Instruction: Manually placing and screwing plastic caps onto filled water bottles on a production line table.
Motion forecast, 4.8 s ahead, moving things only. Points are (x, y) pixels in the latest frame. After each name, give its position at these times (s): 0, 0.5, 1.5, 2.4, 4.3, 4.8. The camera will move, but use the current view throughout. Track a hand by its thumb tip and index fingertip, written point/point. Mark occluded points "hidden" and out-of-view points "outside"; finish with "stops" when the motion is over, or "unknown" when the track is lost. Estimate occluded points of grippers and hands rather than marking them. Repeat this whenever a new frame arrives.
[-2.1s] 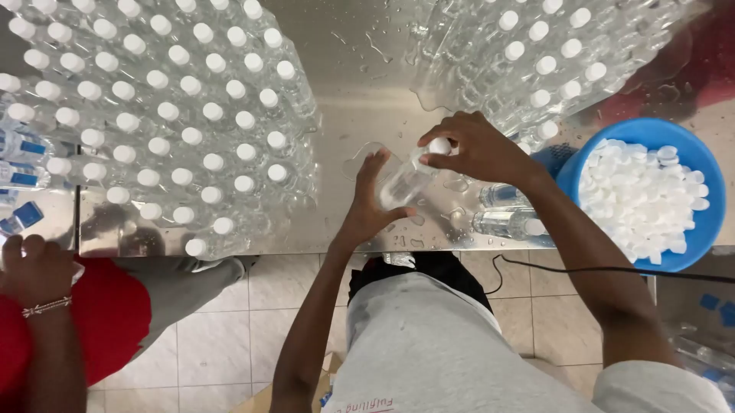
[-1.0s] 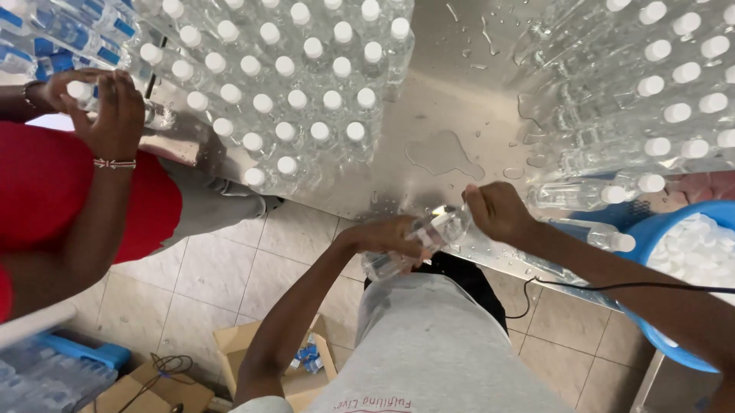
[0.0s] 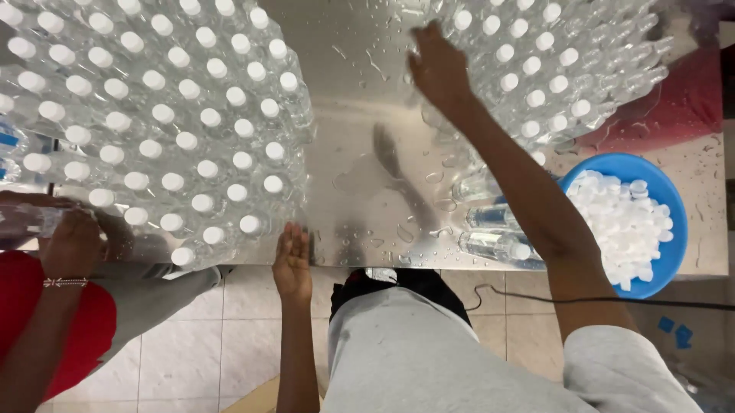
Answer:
clear water bottle with white cap: hidden (419, 120) (379, 221) (396, 235) (274, 16) (286, 27)
left hand: (288, 242)/(283, 230) (384, 218)/(364, 197) (385, 220)/(389, 206) (399, 253)/(403, 212) (344, 264)/(319, 246) (368, 242)/(355, 222)
right hand: (411, 51)/(411, 33) (416, 104)/(422, 86) (404, 174)/(388, 161) (425, 194)/(463, 226) outside (437, 33)/(448, 14)

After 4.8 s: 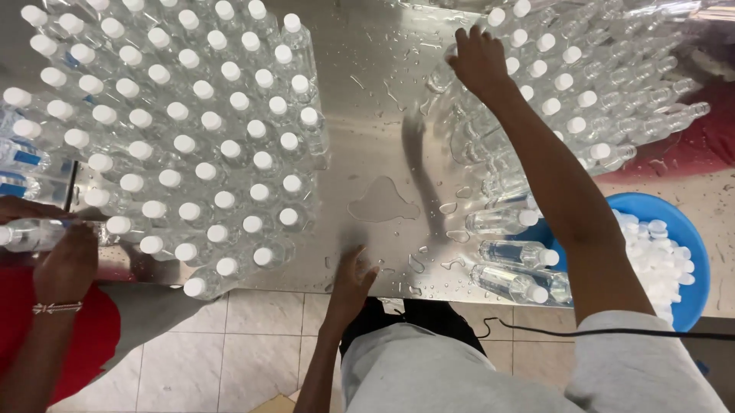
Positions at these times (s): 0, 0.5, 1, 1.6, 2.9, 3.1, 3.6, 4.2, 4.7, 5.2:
clear water bottle with white cap: (448, 78) (419, 232) (407, 254) (412, 278) (413, 257) (414, 219) (326, 73) (320, 77) stops
clear water bottle with white cap: (508, 217) (508, 217) (508, 217) (508, 217) (508, 217) (508, 217) (508, 217) (507, 219) (450, 243) (394, 240)
left hand: (375, 266)/(363, 244) (429, 265)/(415, 207) (415, 256)/(415, 246) (412, 289)/(428, 273) (416, 278)/(415, 239) (412, 239)/(404, 199) (396, 296)/(376, 258) (389, 287)/(376, 258) (449, 275)/(433, 212) (415, 247)/(401, 238)
right hand: (448, 57)/(460, 39) (430, 219)/(421, 193) (449, 216)/(434, 202) (449, 241)/(441, 232) (451, 232)/(459, 241) (427, 181)/(432, 192) (312, 51)/(320, 48) (518, 213)/(531, 206) (456, 235)/(470, 225) (452, 219)/(452, 207)

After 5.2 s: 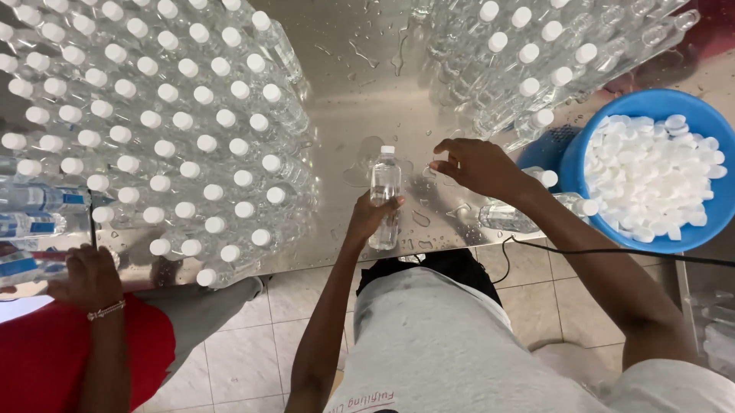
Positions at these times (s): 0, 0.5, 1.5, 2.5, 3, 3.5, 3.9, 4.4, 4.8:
clear water bottle with white cap: (385, 197) (395, 210) (385, 214) (300, 91) stops
clear water bottle with white cap: hidden hidden hidden (432, 19) (392, 117) (371, 206) (388, 215) (400, 223) (405, 207)
left hand: (407, 200)/(396, 195) (411, 234)/(400, 201) (379, 216)/(387, 188) (383, 248)/(361, 209) (392, 203)/(355, 166) (391, 207)/(387, 204) (401, 222)/(401, 204) (416, 236)/(416, 213) (416, 229)/(400, 196)
right hand: (436, 163)/(435, 152) (415, 165)/(432, 174) (413, 175)/(438, 189) outside (397, 116)/(404, 97) (402, 136)/(400, 131) (406, 161)/(393, 154) (413, 163)/(430, 168) (416, 146)/(457, 178)

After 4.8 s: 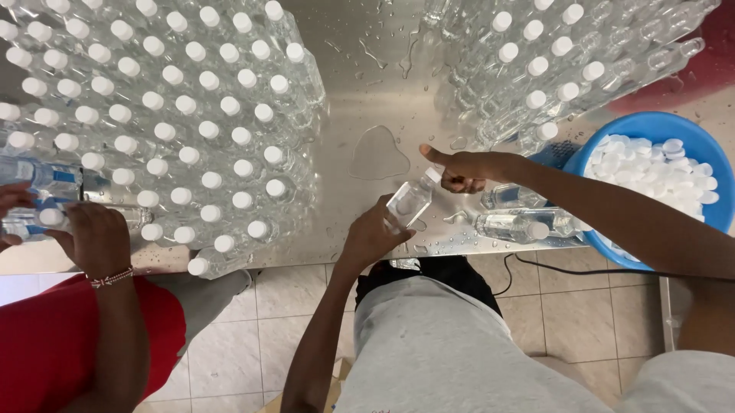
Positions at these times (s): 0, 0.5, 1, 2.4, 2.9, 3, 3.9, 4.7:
clear water bottle with white cap: (404, 209) (383, 215) (387, 229) (326, 177) (318, 143) stops
clear water bottle with white cap: (509, 197) (509, 197) (509, 197) (509, 197) (509, 197) (509, 197) (383, 206) (410, 211)
left hand: (414, 232)/(400, 198) (401, 214)/(400, 209) (404, 247)/(402, 221) (371, 219)/(338, 191) (382, 255)/(370, 233) (388, 253)/(378, 233) (403, 215)/(394, 206) (416, 236)/(411, 198)
right hand: (420, 149)/(458, 184) (429, 159)/(424, 149) (419, 174)/(425, 177) (325, 157)/(337, 147) (474, 161)/(491, 152) (526, 183)/(543, 174) (433, 158)/(430, 143) (432, 167)/(465, 189)

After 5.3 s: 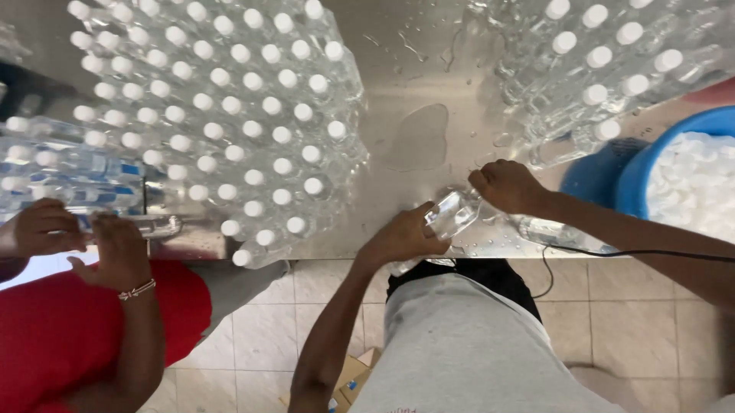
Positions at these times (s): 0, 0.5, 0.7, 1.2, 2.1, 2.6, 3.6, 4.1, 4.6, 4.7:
clear water bottle with white cap: (439, 225) (393, 181) (355, 174) (357, 151) stops
clear water bottle with white cap: (551, 233) (551, 233) (554, 233) (561, 233) (423, 197) (424, 205) (429, 209) (436, 235) (406, 193) (390, 196)
left hand: (449, 249)/(443, 220) (413, 195)/(376, 177) (398, 199)/(396, 194) (364, 167)/(369, 160) (440, 197)/(437, 193) (443, 207)/(440, 198) (442, 234)/(438, 200) (442, 260)/(442, 229) (418, 213)/(385, 185) (410, 204)/(365, 184)
right hand: (472, 181)/(498, 200) (381, 168)/(393, 161) (351, 171)/(356, 155) (582, 245)/(582, 223) (468, 153)/(467, 129) (448, 157)/(431, 146) (470, 172)/(475, 153) (480, 192)/(495, 201) (407, 188)/(413, 176) (383, 190)/(390, 174)

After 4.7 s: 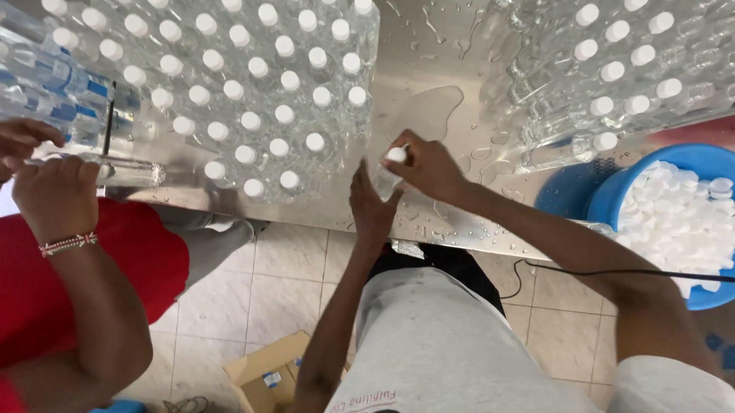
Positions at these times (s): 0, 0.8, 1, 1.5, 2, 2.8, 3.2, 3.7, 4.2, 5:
clear water bottle with white cap: (388, 173) (342, 140) stops
clear water bottle with white cap: (574, 234) (574, 234) (588, 229) (500, 203) (416, 181) (440, 193) (415, 243) (409, 197) (388, 67) (378, 64)
left hand: (405, 185)/(363, 158) (347, 160)/(333, 156) (376, 162)/(348, 155) (493, 237)/(489, 184) (432, 183)/(427, 177) (438, 214)/(428, 181) (418, 254)/(433, 238) (413, 216)/(409, 181) (421, 214)/(395, 174) (446, 203)/(437, 173)
right hand: (385, 165)/(393, 151) (619, 249)/(639, 237) (588, 236)/(601, 230) (520, 188)/(517, 173) (459, 156)/(453, 146) (472, 159)/(492, 194) (463, 229)/(467, 206) (448, 173)/(453, 191) (376, 52)/(389, 44) (525, 78)/(548, 70)

